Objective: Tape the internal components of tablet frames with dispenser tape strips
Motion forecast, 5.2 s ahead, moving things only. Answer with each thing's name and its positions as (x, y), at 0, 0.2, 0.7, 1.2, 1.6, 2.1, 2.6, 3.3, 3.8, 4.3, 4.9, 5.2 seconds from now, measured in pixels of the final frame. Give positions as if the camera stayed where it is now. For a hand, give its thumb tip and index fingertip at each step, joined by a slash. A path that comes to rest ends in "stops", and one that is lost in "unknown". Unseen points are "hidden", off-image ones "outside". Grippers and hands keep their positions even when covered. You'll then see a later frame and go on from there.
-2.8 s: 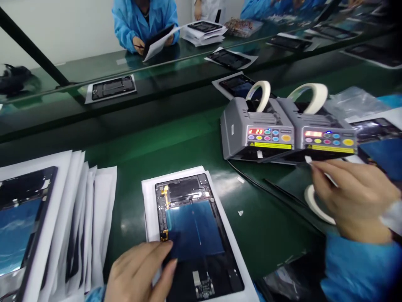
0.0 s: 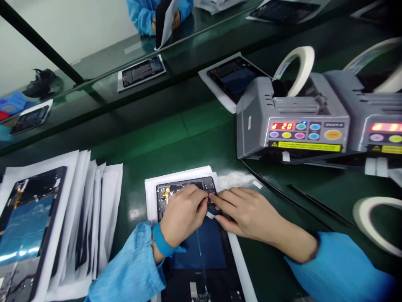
black tablet frame with blue film: (196, 247) (195, 249) (190, 250) (187, 248) (187, 246) (188, 244) (164, 246) (165, 252) (167, 257) (170, 252) (167, 256) (157, 259)
small white tape strip: (210, 216) (207, 220) (208, 220) (208, 194) (207, 195) (207, 195) (203, 200) (186, 225) (188, 227) (189, 226) (188, 230) (165, 223)
left hand: (204, 198)/(207, 201) (204, 200)/(206, 206) (204, 201)/(206, 206) (205, 200)/(206, 206) (205, 200)/(206, 206) (205, 199)/(207, 205) (165, 220)/(165, 206) (158, 224)/(160, 217) (175, 226)/(178, 216) (189, 220)/(191, 207) (171, 227)/(171, 212) (162, 229)/(157, 206)
right hand: (216, 214)/(210, 197) (215, 216)/(210, 198) (217, 216)/(210, 201) (217, 196)/(215, 190) (215, 197)/(213, 193) (215, 196)/(213, 194) (214, 204)/(209, 201) (199, 222)/(192, 208) (200, 223)/(193, 208) (201, 223)/(194, 211) (201, 224)/(193, 212) (177, 219)/(175, 209)

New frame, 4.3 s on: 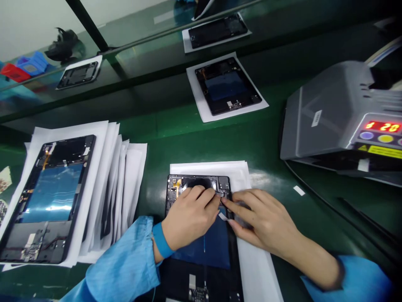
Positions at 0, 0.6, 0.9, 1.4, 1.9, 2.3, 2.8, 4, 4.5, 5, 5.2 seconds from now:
black tablet frame with blue film: (201, 239) (200, 241) (196, 243) (189, 236) (191, 235) (192, 238) (197, 236) (212, 236) (216, 246) (212, 240) (213, 238)
small white tape strip: (223, 216) (222, 220) (204, 209) (177, 184) (178, 184) (176, 185) hidden (189, 180) stops
small white tape strip: (364, 165) (364, 165) (364, 165) (364, 165) (364, 165) (364, 165) (364, 165) (364, 165) (365, 159) (241, 195) (240, 194)
left hand: (219, 211)/(220, 197) (200, 214)/(199, 199) (186, 213)/(182, 191) (189, 215)/(181, 190) (188, 215)/(181, 190) (187, 215)/(180, 191) (180, 213)/(176, 188) (185, 212)/(176, 219) (211, 228)/(199, 236) (230, 204)/(224, 204) (232, 203)/(225, 206)
right hand: (231, 215)/(223, 202) (232, 217)/(223, 203) (209, 207)/(206, 197) (183, 185)/(182, 183) (181, 185)/(182, 184) (180, 187)/(180, 184) (184, 192)/(180, 189) (346, 204)/(360, 192) (363, 171)/(364, 168) (248, 196)/(243, 195) (246, 195)/(242, 194)

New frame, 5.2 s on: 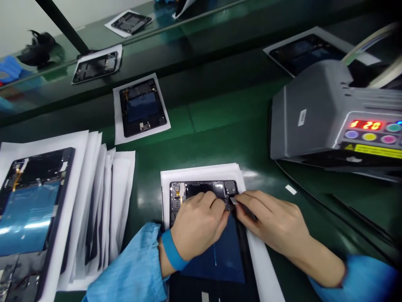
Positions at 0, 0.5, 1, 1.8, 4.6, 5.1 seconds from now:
black tablet frame with blue film: (209, 252) (209, 251) (209, 253) (209, 253) (170, 190) (170, 190)
black tablet frame with blue film: (143, 107) (143, 107) (143, 107) (143, 107) hidden (246, 276)
white protective sheet: (118, 116) (118, 116) (118, 116) (118, 116) hidden (194, 228)
left hand: (226, 211)/(220, 214) (227, 211)/(220, 214) (226, 211)/(220, 214) (206, 262)/(201, 247) unknown
right hand: (240, 201)/(236, 200) (239, 200)/(236, 199) (238, 200)/(236, 199) (237, 231)/(229, 210) (330, 176)/(332, 167) (344, 161)/(339, 155)

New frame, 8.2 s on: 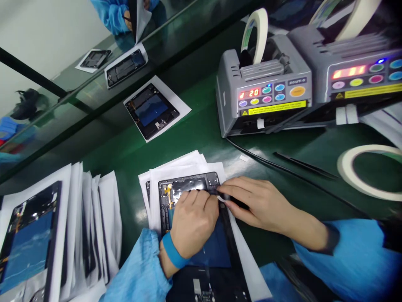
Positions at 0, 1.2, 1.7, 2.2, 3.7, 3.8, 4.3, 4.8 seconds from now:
black tablet frame with blue film: (201, 242) (193, 240) (192, 235) (193, 235) (191, 237) (191, 234) (193, 232) (189, 242)
white protective sheet: (155, 218) (155, 218) (155, 218) (155, 218) (155, 218) (155, 218) (155, 218) (142, 258)
small white tape strip: (221, 199) (215, 211) (216, 212) (213, 209) (212, 190) stops
small white tape strip: (352, 113) (352, 113) (352, 113) (352, 113) (352, 113) (352, 113) (352, 113) (260, 153)
left hand: (215, 202)/(215, 204) (210, 199)/(209, 202) (209, 196)/(209, 200) (208, 194)/(210, 198) (208, 195)/(208, 201) (207, 194)/(207, 200) (202, 191)/(204, 197) (166, 215)/(167, 203)
right hand: (227, 199)/(218, 191) (222, 211)/(213, 198) (222, 211)/(213, 199) (220, 209)/(211, 197) (217, 194)/(215, 194) (216, 200)/(211, 192) (352, 133)/(358, 104) unknown

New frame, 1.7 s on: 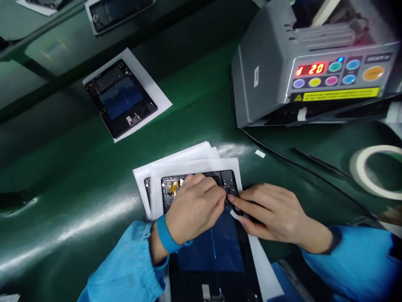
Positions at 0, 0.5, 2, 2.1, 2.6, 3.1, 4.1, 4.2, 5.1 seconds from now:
black tablet frame with blue film: (207, 243) (210, 244) (207, 247) (207, 242) (210, 242) (205, 252) (189, 248) (190, 248) (197, 237)
black tablet frame with blue film: (120, 98) (120, 98) (120, 98) (120, 98) (120, 98) (120, 98) (120, 98) (120, 98) (27, 153)
white protective sheet: (157, 206) (157, 206) (157, 206) (157, 206) (157, 206) (153, 279) (150, 273) stops
white protective sheet: (97, 112) (97, 112) (97, 112) (97, 112) (97, 112) (97, 112) (97, 112) (97, 112) (16, 159)
small white tape strip: (235, 215) (231, 212) (229, 189) (229, 190) (227, 192) (227, 192) hidden hidden hidden
small white tape strip: outside outside outside outside outside (295, 149) (167, 196) (166, 195) (166, 203)
left hand: (225, 196)/(224, 201) (225, 195)/(225, 199) (224, 195)/(222, 201) (223, 194)/(222, 200) (219, 192)/(221, 199) (174, 221)/(174, 206) (170, 227)/(169, 211) (170, 227)/(169, 210) (69, 173)/(64, 167)
right hand: (240, 213)/(230, 200) (238, 211)/(228, 198) (237, 195)/(231, 194) (235, 201)/(226, 192) (401, 130)/outside unknown

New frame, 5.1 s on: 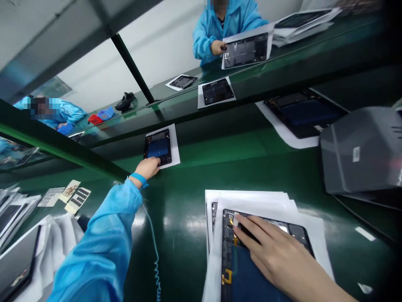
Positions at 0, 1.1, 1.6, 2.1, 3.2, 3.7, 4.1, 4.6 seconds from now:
black tablet frame with blue film: (158, 148) (261, 278) (253, 272) (256, 281) (248, 278) (253, 281) (256, 281) (253, 277)
white protective sheet: (145, 149) (208, 264) (208, 223) stops
small white tape strip: outside outside outside (326, 236) (312, 259) (301, 259) (296, 262) (304, 236)
right hand: (253, 240)/(234, 229) outside outside (345, 246)/(335, 241) (325, 262)/(301, 241) (316, 262)/(296, 246) (312, 263)/(296, 248) (318, 244)/(306, 234)

